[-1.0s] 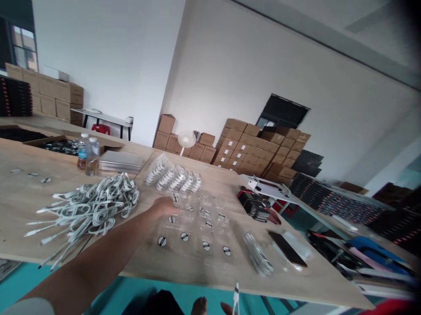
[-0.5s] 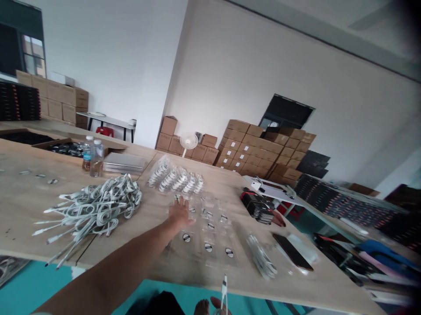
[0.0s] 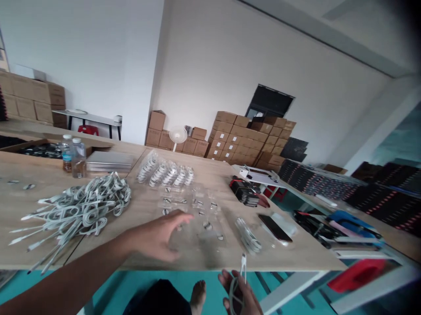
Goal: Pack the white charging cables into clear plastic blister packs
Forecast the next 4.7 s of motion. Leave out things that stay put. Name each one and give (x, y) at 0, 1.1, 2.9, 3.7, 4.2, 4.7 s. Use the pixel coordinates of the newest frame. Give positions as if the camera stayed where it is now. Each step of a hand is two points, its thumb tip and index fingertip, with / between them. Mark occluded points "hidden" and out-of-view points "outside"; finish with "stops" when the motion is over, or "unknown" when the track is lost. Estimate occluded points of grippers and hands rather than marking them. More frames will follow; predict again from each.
coiled white charging cable: (237, 289) outside outside outside outside outside
clear plastic blister pack: (182, 229) outside outside (188, 305) (185, 304) (186, 295)
left hand: (177, 252)/(195, 217) (194, 282)/(190, 276) (191, 287)/(187, 298) (191, 272)/(188, 277) (190, 271)/(192, 272) (193, 268)/(193, 272)
right hand: (237, 270)/(231, 270) outside (183, 308)/outside (193, 302)/(191, 303) (193, 292)/(194, 305) (190, 292)/(190, 302)

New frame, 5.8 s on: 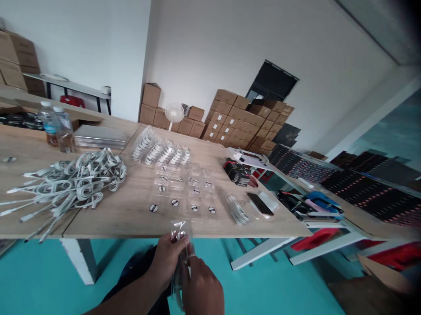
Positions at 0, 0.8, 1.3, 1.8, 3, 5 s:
coiled white charging cable: (181, 276) (182, 269) (180, 276) (183, 263) (185, 245) hidden
clear plastic blister pack: (180, 262) (182, 264) (182, 265) (183, 259) (185, 242) hidden
left hand: (191, 234)/(187, 242) (189, 229)/(186, 237) (196, 240)/(190, 246) (191, 235)/(189, 232) (184, 229)/(183, 216) (121, 190)/(128, 184)
right hand: (188, 263)/(186, 256) (184, 277)/(189, 255) (186, 262)/(184, 254) (187, 263)/(188, 249) (192, 265)/(202, 246) unknown

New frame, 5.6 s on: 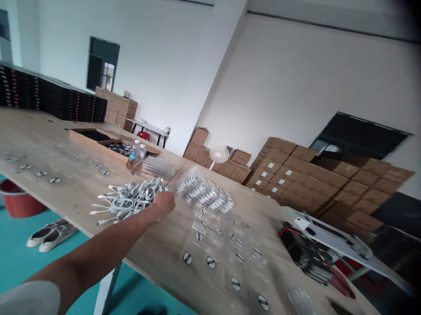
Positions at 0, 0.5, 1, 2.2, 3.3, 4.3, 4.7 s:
coiled white charging cable: (163, 188) (224, 297) outside outside outside outside outside
left hand: (178, 201)/(174, 199) (212, 301)/(202, 310) outside outside (217, 308)/outside (187, 246)/(180, 248) (196, 239)/(197, 242)

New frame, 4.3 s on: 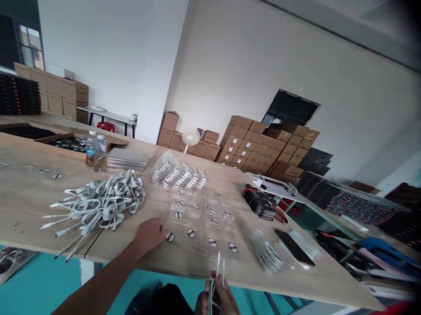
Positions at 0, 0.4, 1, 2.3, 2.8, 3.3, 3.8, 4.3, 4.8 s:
coiled white charging cable: (215, 287) (216, 290) (227, 276) outside (208, 311) (202, 314) (198, 301) (203, 304) (204, 306)
clear plastic blister pack: (179, 214) (179, 213) (205, 287) outside outside (194, 314) (192, 303) (200, 291) (202, 293)
left hand: (168, 225)/(162, 229) (176, 217)/(177, 219) (206, 286)/(203, 257) (205, 274)/(201, 282) (202, 284)/(196, 260) (204, 276)/(200, 278) (200, 264)/(193, 272) (207, 271)/(203, 257) (208, 274)/(208, 268)
right hand: (216, 274)/(211, 271) (218, 276)/(212, 274) (213, 268)/(218, 270) (205, 301)/(205, 312) (208, 298)/outside (201, 293)/outside (196, 288)/(195, 298) (206, 289)/(205, 286) (211, 287)/(206, 295)

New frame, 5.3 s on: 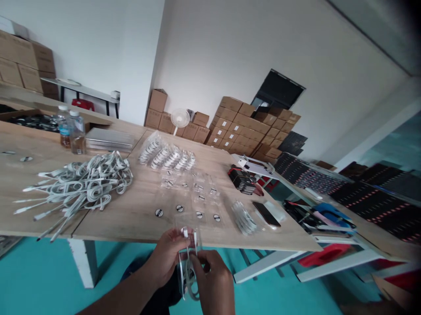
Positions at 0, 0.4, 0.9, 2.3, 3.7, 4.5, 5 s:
coiled white charging cable: (191, 270) (191, 266) (189, 261) (190, 245) (193, 265) (184, 278) (186, 294)
clear plastic blister pack: (189, 261) (189, 258) (189, 253) (189, 243) (193, 260) (186, 271) (187, 286)
left hand: (194, 239)/(194, 234) (194, 238)/(194, 235) (196, 243)/(196, 236) (190, 216)/(186, 219) (201, 240)/(198, 233) (199, 262)/(200, 254) (200, 269)/(200, 247)
right hand: (194, 251)/(195, 257) (199, 249)/(195, 252) (198, 248)/(195, 260) (194, 260)/(207, 245) (197, 273)/(196, 251) (201, 259)/(203, 251) (206, 265)/(207, 268)

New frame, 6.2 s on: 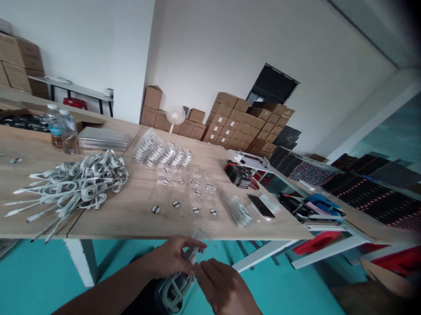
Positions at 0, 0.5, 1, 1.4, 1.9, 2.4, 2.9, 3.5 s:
coiled white charging cable: (178, 287) (188, 273) (190, 277) (189, 280) (184, 270) (182, 252) (185, 240) (218, 225)
clear plastic blister pack: (180, 280) (190, 266) (190, 270) (189, 273) (184, 265) (182, 249) (185, 237) (218, 222)
left hand: (198, 274)/(206, 247) (202, 260)/(201, 225) (201, 261)/(206, 235) (201, 261)/(206, 237) (194, 248)/(197, 226) (188, 231)/(186, 210) (185, 222)/(181, 204) (167, 208)/(164, 193)
right hand: (201, 274)/(193, 274) (206, 244)/(210, 239) (204, 245)/(202, 234) (204, 247)/(203, 236) (195, 248)/(196, 228) (201, 254)/(203, 236) (178, 263)/(200, 242) (215, 243)/(229, 230)

